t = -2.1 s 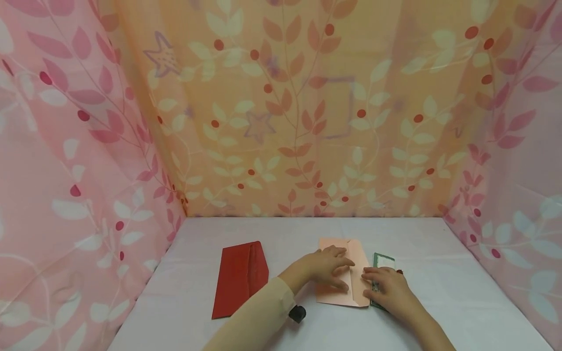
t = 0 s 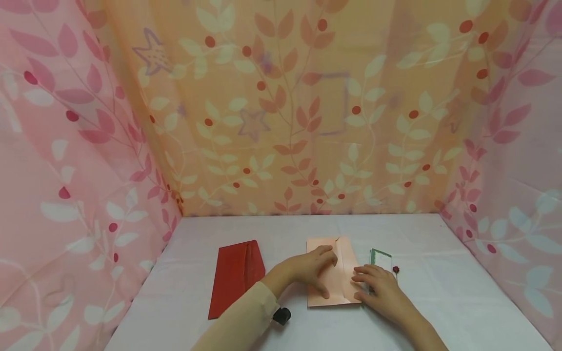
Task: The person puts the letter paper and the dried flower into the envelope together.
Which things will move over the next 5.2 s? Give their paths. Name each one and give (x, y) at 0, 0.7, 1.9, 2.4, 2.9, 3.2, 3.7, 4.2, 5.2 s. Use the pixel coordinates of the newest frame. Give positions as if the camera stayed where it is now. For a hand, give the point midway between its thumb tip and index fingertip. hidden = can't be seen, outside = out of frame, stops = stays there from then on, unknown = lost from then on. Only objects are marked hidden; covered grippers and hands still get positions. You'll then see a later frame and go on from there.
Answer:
green-bordered folded letter paper: (381, 277) (381, 277) (381, 280) (380, 282) (378, 281) (377, 281) (380, 283) (381, 275) (361, 262)
right hand: (352, 289) (366, 282) (389, 287) (387, 287) (387, 287) (388, 287) (389, 287) (390, 280) (371, 269)

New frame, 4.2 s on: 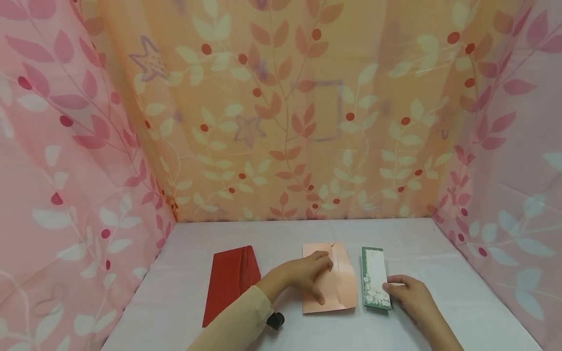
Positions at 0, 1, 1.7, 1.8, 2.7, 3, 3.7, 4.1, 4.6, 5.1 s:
green-bordered folded letter paper: (376, 279) (356, 266) (346, 272) (345, 272) (343, 274) (342, 275) (337, 275) (337, 276) (333, 275) hidden
right hand: (385, 284) (366, 273) (355, 277) (354, 278) (352, 282) (351, 282) (338, 274) (339, 271) (332, 272) (331, 271)

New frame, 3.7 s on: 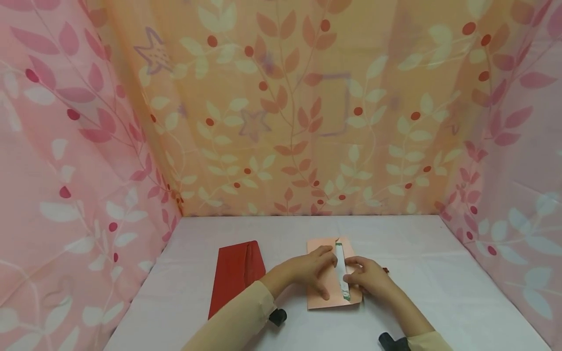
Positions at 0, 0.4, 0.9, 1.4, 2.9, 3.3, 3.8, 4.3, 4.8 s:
right hand: (344, 271) (344, 268) (337, 269) (336, 268) (358, 270) (369, 271) (379, 270) (389, 278) (390, 283)

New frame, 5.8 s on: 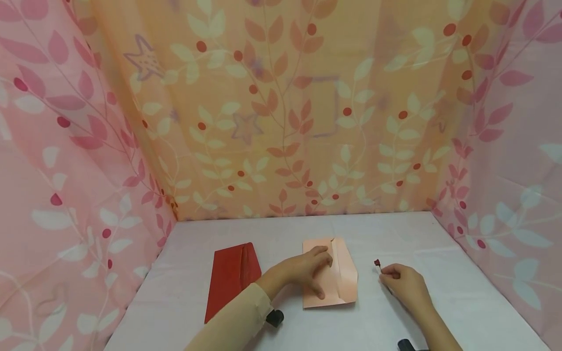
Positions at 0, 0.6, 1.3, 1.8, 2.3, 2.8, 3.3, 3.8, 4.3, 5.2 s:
dried red flower with thin stem: (381, 271) (380, 265) (366, 261) (355, 258) (343, 259) (336, 261) (331, 263) hidden hidden hidden
right hand: (382, 278) (379, 269) (365, 265) (353, 262) (341, 263) (335, 267) (330, 269) (328, 267) (326, 272) (324, 270)

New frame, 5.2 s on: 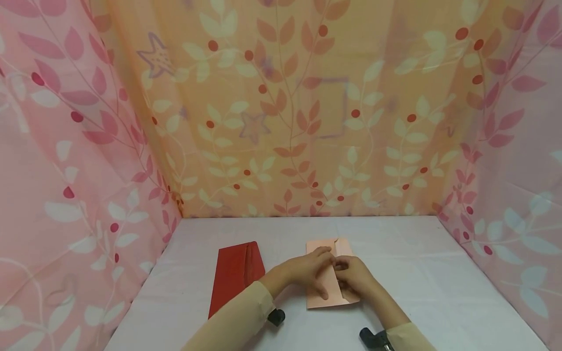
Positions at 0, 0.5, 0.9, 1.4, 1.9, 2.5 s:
right hand: (328, 271) (336, 271) (342, 270) stops

